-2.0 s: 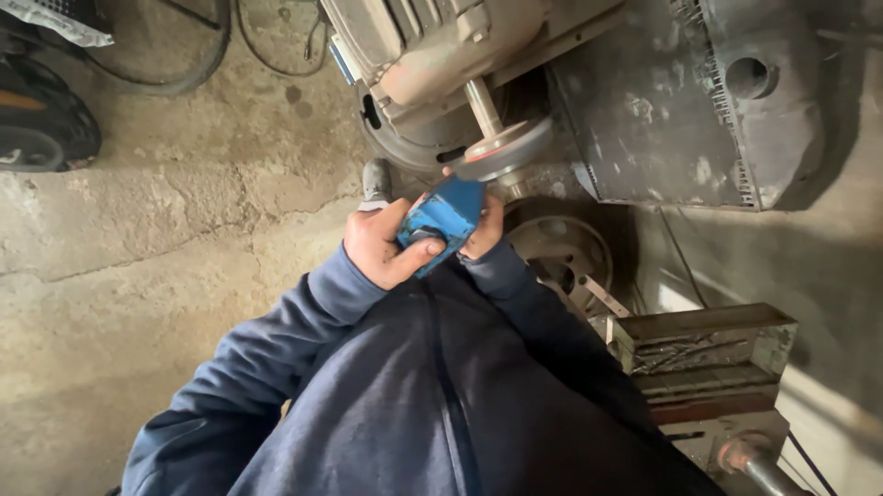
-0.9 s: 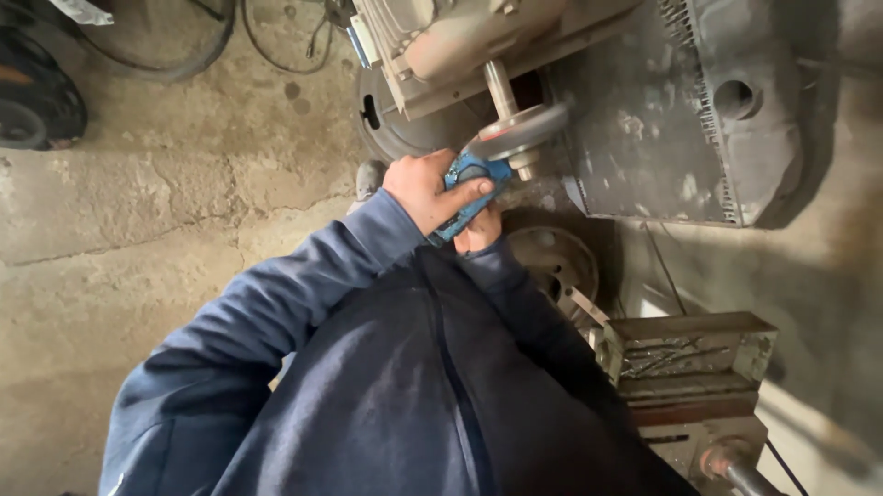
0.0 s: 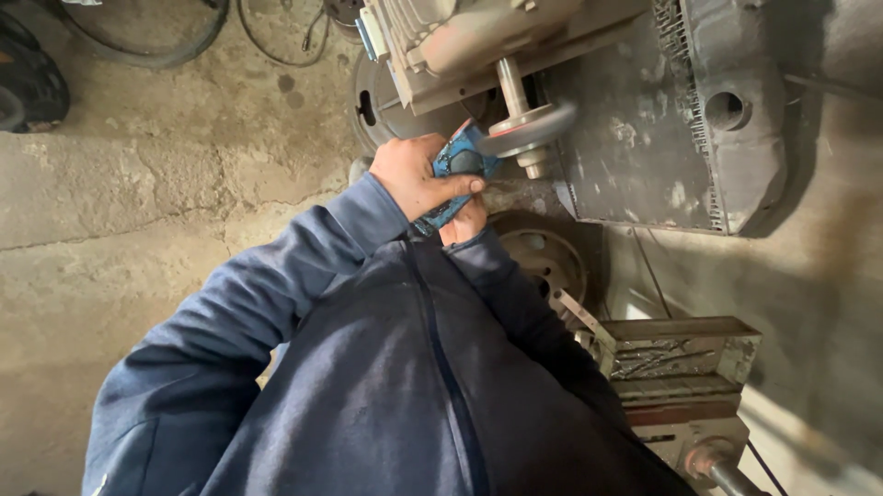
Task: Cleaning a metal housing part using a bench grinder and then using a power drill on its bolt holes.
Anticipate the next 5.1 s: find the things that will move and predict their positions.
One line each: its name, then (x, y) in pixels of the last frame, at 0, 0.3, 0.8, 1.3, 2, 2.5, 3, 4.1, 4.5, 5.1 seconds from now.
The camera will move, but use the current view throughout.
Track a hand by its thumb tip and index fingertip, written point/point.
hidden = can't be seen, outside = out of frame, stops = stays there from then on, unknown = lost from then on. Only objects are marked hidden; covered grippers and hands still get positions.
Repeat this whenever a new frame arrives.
blue metal housing with red interior: (458, 175) (454, 169) (441, 151) (409, 198) (399, 205) (419, 207) (430, 201) (445, 192) (453, 179) (448, 168)
left hand: (479, 188)/(448, 166) (476, 183)/(443, 161) (443, 124)/(436, 137) (401, 178)/(391, 193) (332, 204)/(374, 191) (346, 204)/(383, 194) (372, 191)/(399, 207) (410, 163)/(429, 187) (418, 135)/(441, 156) (425, 100)/(444, 133)
right hand: (462, 177)/(443, 158) (459, 174)/(441, 155) (462, 150)/(446, 134) (444, 204)/(449, 142) (438, 228)/(441, 171) (474, 222)/(446, 173) (490, 205)/(451, 155) (442, 205)/(445, 180) (477, 202)/(467, 166) (516, 197)/(453, 162)

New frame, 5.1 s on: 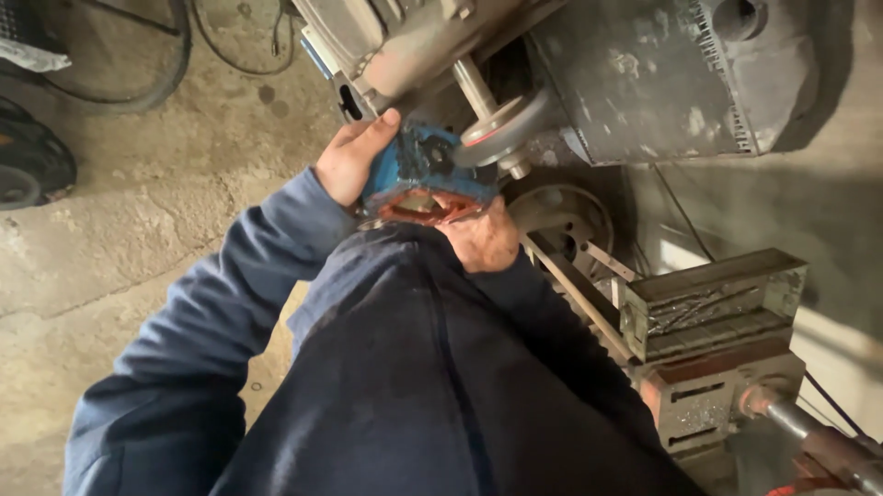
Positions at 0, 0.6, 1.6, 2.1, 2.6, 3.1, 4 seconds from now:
left hand: (388, 110)/(418, 136) (402, 90)/(419, 103) (415, 90)/(427, 82) (414, 91)/(429, 87) (412, 97)/(426, 96) (388, 140)/(416, 130) (380, 158)/(416, 144)
right hand: (504, 194)/(430, 171) (511, 191)/(466, 171) (502, 196)/(460, 173) (505, 195)/(451, 171) (505, 194)/(450, 171) (519, 162)/(460, 158) (500, 149)/(457, 147)

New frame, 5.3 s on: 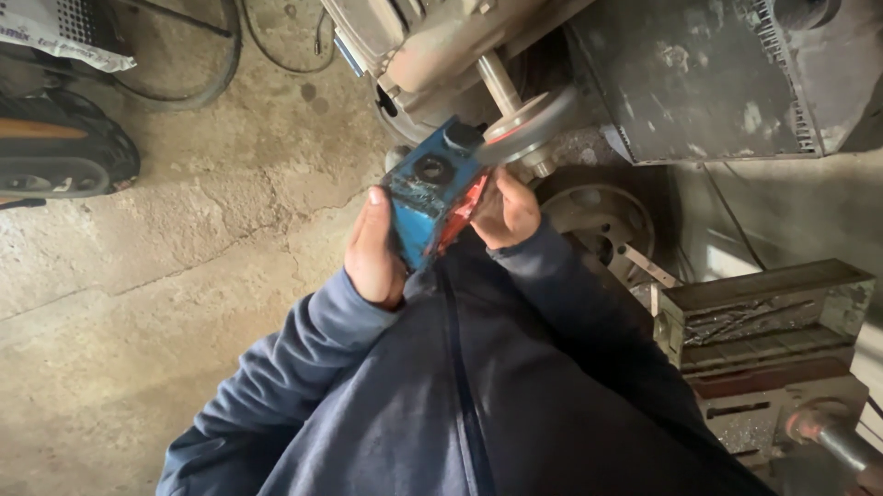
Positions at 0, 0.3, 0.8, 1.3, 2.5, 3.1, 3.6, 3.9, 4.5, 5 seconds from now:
blue metal housing with red interior: (437, 190) (424, 200) (430, 197) (459, 181) (481, 208) (476, 203) (481, 195) stops
left hand: (375, 188)/(423, 172) (342, 189)/(401, 180) (348, 173)/(403, 165) (405, 161)/(453, 157) (426, 173)/(470, 185) (434, 234)/(440, 165) (461, 229)/(449, 160) (474, 219)/(461, 157) (465, 221)/(453, 156) (467, 217)/(456, 160)
right hand: (503, 169)/(478, 149) (504, 185)/(486, 170) (509, 190)/(492, 167) (523, 164)/(501, 140) (574, 208)/(534, 186) (538, 241)/(537, 177) (553, 231)/(534, 174) (563, 224)/(540, 176) stops

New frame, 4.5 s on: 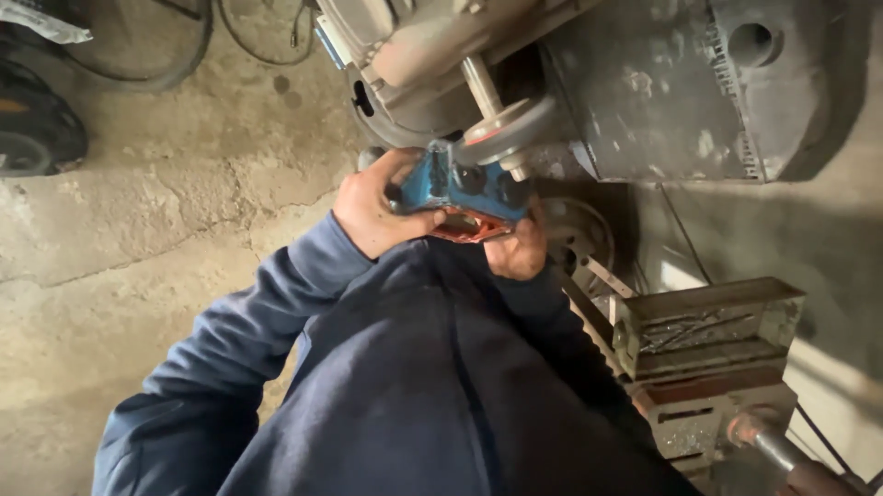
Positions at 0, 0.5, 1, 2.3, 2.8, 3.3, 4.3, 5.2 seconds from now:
blue metal housing with red interior: (459, 192) (458, 191) (457, 188) (447, 174) (434, 220) (426, 239) (401, 223) (413, 208)
left hand: (437, 218)/(428, 153) (440, 214)/(431, 157) (440, 212)/(431, 151) (434, 194)/(414, 139) (393, 250)/(387, 175) (378, 264)/(379, 193) (351, 267)/(348, 207) (335, 238)/(378, 227)
right hand: (527, 224)/(509, 175) (528, 223)/(510, 178) (525, 223)/(509, 176) (521, 192)/(487, 147) (480, 261)/(484, 199) (483, 294)/(486, 206) (443, 256)/(445, 184) (452, 227)/(435, 153)

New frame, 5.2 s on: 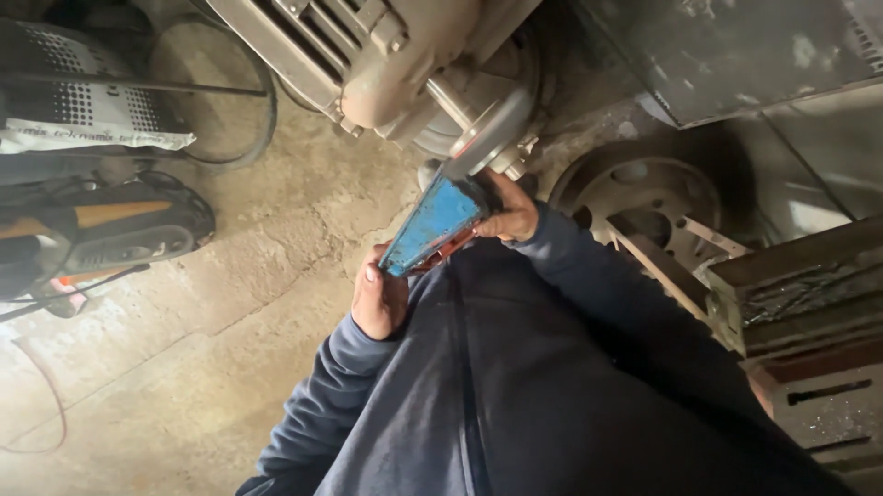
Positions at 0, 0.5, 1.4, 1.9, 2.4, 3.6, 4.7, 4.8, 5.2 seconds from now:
blue metal housing with red interior: (436, 226) (435, 225) (426, 209) (416, 202) (446, 220) (445, 225) (478, 205) stops
left hand: (367, 270)/(406, 251) (368, 271)/(407, 247) (357, 252)/(398, 231) (347, 248)/(387, 223) (378, 265)/(414, 256) (369, 252)/(415, 231) (427, 199)/(454, 213) (432, 193)/(458, 206) (426, 201)/(450, 215)
right hand: (479, 235)/(451, 166) (481, 231)/(455, 165) (472, 212)/(452, 150) (466, 206)/(454, 149) (490, 222)/(466, 166) (498, 236)/(470, 179) (536, 177)/(482, 157) (538, 173)/(484, 153) (530, 180)/(482, 157)

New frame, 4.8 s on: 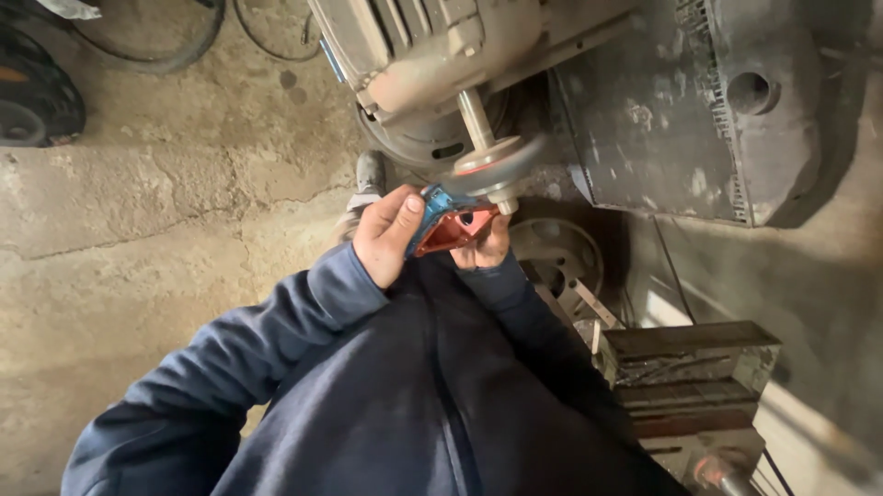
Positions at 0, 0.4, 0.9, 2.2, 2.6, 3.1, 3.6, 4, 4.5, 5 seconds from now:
blue metal housing with red interior: (450, 220) (448, 217) (426, 219) (436, 208) (438, 216) (446, 213) (448, 209) (447, 198) (450, 200) (445, 214)
left hand: (415, 199)/(433, 218) (406, 204)/(421, 224) (365, 231)/(393, 237) (383, 201)/(402, 219) (389, 201)/(412, 214) (399, 192)/(423, 203) (408, 188)/(431, 200) (409, 175)/(432, 187) (414, 175)/(438, 186) (416, 185)/(441, 193)
right hand: (508, 211)/(463, 174) (501, 216)/(462, 178) (479, 226)/(446, 197) (483, 213)/(451, 180) (487, 212)/(454, 181) (490, 210)/(463, 177) (499, 204)/(464, 172) (501, 199)/(463, 171) (503, 199)/(464, 166) (505, 207)/(464, 175)

